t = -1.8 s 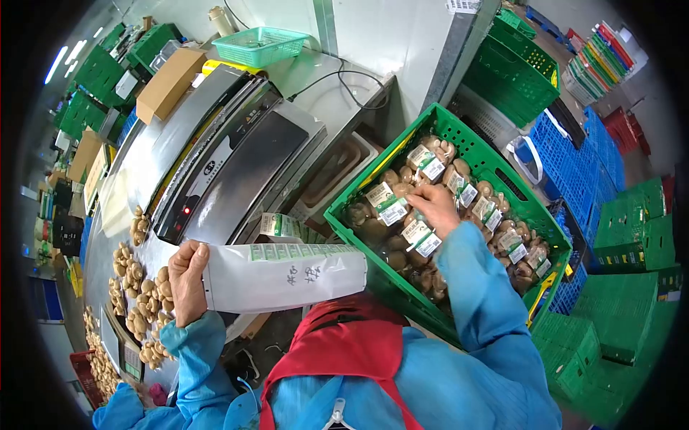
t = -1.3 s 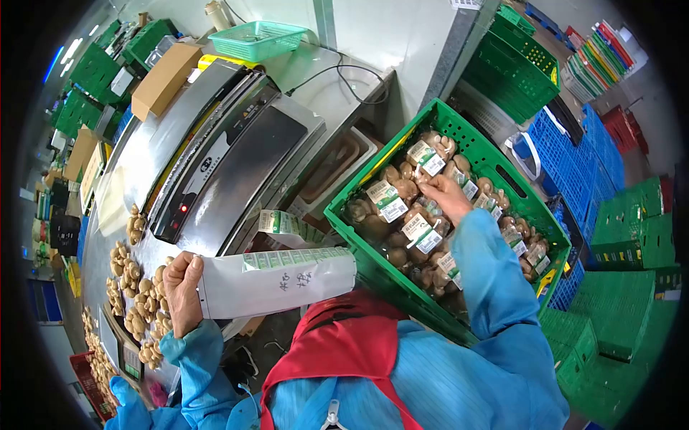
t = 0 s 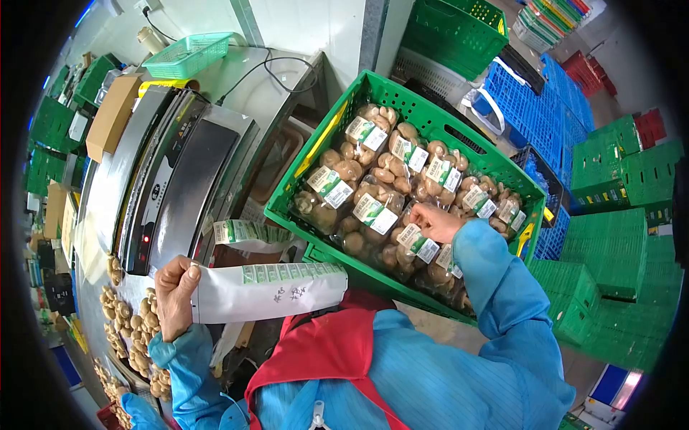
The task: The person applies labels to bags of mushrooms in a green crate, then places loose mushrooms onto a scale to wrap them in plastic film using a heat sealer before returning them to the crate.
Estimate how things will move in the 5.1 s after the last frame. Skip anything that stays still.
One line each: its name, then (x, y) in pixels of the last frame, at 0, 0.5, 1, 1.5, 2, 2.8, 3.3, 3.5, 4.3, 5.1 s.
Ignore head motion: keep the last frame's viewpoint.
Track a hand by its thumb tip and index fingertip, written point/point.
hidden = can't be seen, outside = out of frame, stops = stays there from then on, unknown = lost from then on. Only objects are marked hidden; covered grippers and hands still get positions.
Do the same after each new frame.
white label backing sheet: (269, 291) (271, 295) (268, 307) (281, 308) (303, 308) (312, 315) (323, 316) (312, 318) (299, 335) (223, 73)
left hand: (197, 268)/(198, 279) (219, 296)/(224, 296) (225, 310)/(226, 302) (241, 302)/(244, 295) (261, 308)/(262, 300) (279, 318)/(277, 313) (286, 339)/(276, 328) (278, 351)/(274, 335) (293, 348)/(289, 341) (222, 102)/(216, 94)
right hand: (424, 234)/(414, 223) (299, 310)/(271, 268) (257, 307)/(246, 297) (316, 341)/(303, 325) (454, 257)/(457, 251) (485, 277)/(487, 267) (396, 320)/(374, 296) (311, 347)/(280, 335) (333, 358)/(310, 335) (468, 250)/(464, 238)

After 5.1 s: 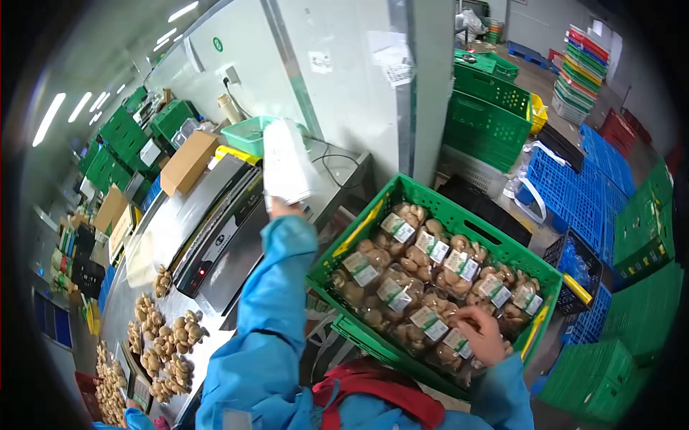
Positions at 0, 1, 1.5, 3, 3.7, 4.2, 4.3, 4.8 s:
white label backing sheet: (287, 161) (328, 184) stops
clear tray of mushrooms: (187, 331) (187, 331) (187, 331) (178, 222) (184, 220) stops
left hand: (284, 188)/(280, 179) (300, 240)/(300, 236) (181, 360)/(182, 358) (153, 234)/(162, 235) unknown
right hand: (459, 325)/(457, 315) (482, 288)/(491, 271) (264, 329)/(264, 326) (194, 203)/(190, 197) unknown

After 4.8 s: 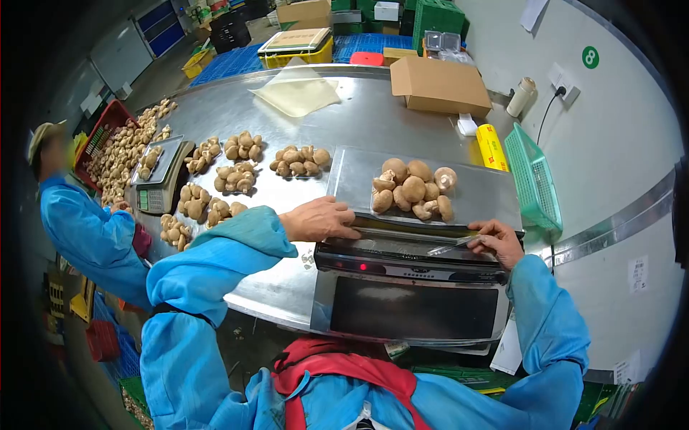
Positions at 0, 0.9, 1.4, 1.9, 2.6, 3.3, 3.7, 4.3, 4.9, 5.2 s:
clear tray of mushrooms: (413, 189) (413, 189) (416, 204) (390, 314) (370, 333) (306, 387) (336, 391) (508, 411) (509, 422) (513, 410)
clear plastic wrapping film: (415, 243) (421, 147) (416, 199) (395, 292) (380, 319) hidden hidden hidden hidden hidden
left hand: (339, 232)/(359, 236) (353, 128)/(389, 115) (378, 184)/(386, 177) (342, 292)/(354, 301) (332, 289)/(326, 290) (303, 355)/(332, 350) (309, 360)/(350, 360) (448, 416)/(460, 408) (497, 402)/(490, 393) (511, 404)/(513, 398)
right hand: (479, 239)/(480, 238) (501, 153)/(481, 130) (458, 202)/(452, 192) (453, 304)/(436, 307) (420, 347)/(412, 345) (340, 384)/(342, 357) (340, 426)/(352, 395) (512, 425)/(510, 417) outside/(514, 426) outside

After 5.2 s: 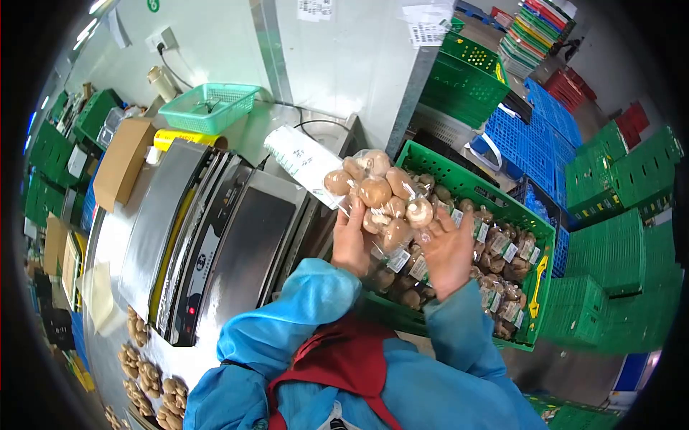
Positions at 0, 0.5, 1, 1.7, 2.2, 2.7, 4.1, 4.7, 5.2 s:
clear tray of mushrooms: (379, 199) (417, 203) (421, 193) hidden hidden hidden hidden hidden hidden
clear tray of mushrooms: hidden hidden hidden (185, 362) (173, 369) (132, 271) (140, 249) (204, 300) (218, 306)
clear plastic wrapping film: hidden hidden hidden hidden hidden hidden (139, 246) (198, 293) (204, 296)
left hand: (365, 202)/(369, 194) (402, 191)/(404, 184) (298, 253)/(304, 242) (182, 388)/(182, 388) (158, 393)/(163, 384) (109, 299)/(121, 296) (123, 283)/(114, 260) (179, 327)/(189, 322) (200, 333)/(206, 334)
right hand: (462, 208)/(429, 202) (449, 192)/(431, 191) (420, 178)/(439, 172) (176, 349)/(178, 326) (161, 357)/(159, 338) (125, 234)/(133, 230) (150, 194)/(134, 201) (207, 232)/(215, 248) (225, 243)/(224, 258)

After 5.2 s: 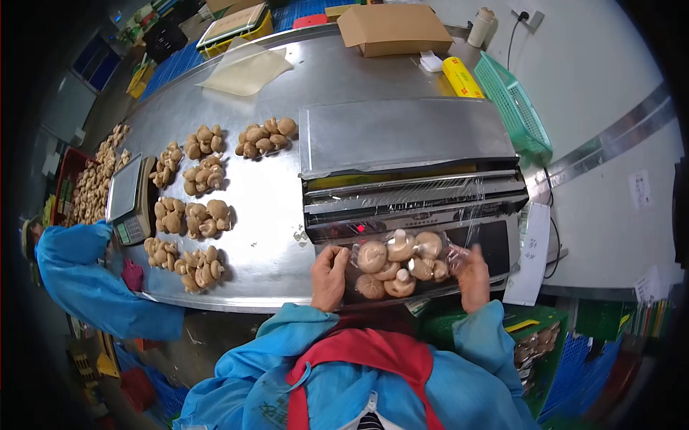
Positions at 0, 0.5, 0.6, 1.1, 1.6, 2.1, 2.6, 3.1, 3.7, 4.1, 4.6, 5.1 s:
clear tray of mushrooms: (399, 264) (368, 298) (363, 307) (324, 379) (395, 377) (551, 404) (530, 369) hidden hidden hidden hidden hidden
clear tray of mushrooms: (209, 218) (209, 218) (209, 218) (209, 218) (209, 218) (209, 218) (209, 218) (209, 218) (215, 213) (246, 150) (387, 134) (387, 134)
clear plastic wrapping film: (398, 242) (375, 282) (369, 286) hidden hidden hidden hidden hidden hidden hidden hidden (401, 189)
left hand: (346, 253)/(347, 257) (332, 263)/(328, 263) (330, 272)/(328, 273) (299, 338)/(317, 339) (359, 354)/(370, 350) (547, 372)/(549, 358) (503, 352)/(505, 342) (176, 237)/(176, 232) (188, 212)/(196, 215) (196, 162)/(211, 156) (335, 146)/(328, 135) (325, 197)/(332, 194)
right hand: (473, 247)/(451, 246) (391, 314)/(394, 306) (381, 319)/(381, 310) (360, 367)/(355, 324) (424, 370)/(413, 359) (535, 401)/(532, 391) (514, 378)/(522, 375) (276, 271)/(277, 261) (225, 214)/(239, 192) (271, 150)/(292, 125) (456, 136)/(454, 114) (469, 168)/(471, 169)

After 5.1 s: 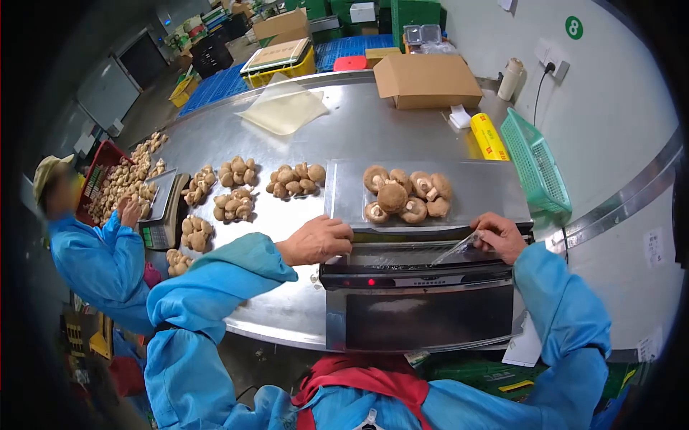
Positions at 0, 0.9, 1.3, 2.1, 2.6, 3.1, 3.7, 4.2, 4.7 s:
clear tray of mushrooms: (407, 196) (407, 196) (416, 243) (398, 324) (368, 349) (326, 413) (329, 416) outside outside
clear plastic wrapping film: (411, 252) (402, 191) (416, 240) (403, 310) (376, 335) hidden hidden hidden hidden
left hand: (341, 251)/(348, 250) (358, 180)/(369, 162) (351, 219)/(364, 231) (347, 305)/(348, 313) (339, 318)/(336, 318) (299, 392)/(321, 392) (319, 402)/(342, 395) outside outside
right hand: (479, 235)/(481, 236) (453, 186)/(444, 166) (480, 225)/(468, 231) (462, 323)/(455, 332) (394, 364)/(396, 359) (356, 403)/(356, 397) outside/(357, 421) outside outside

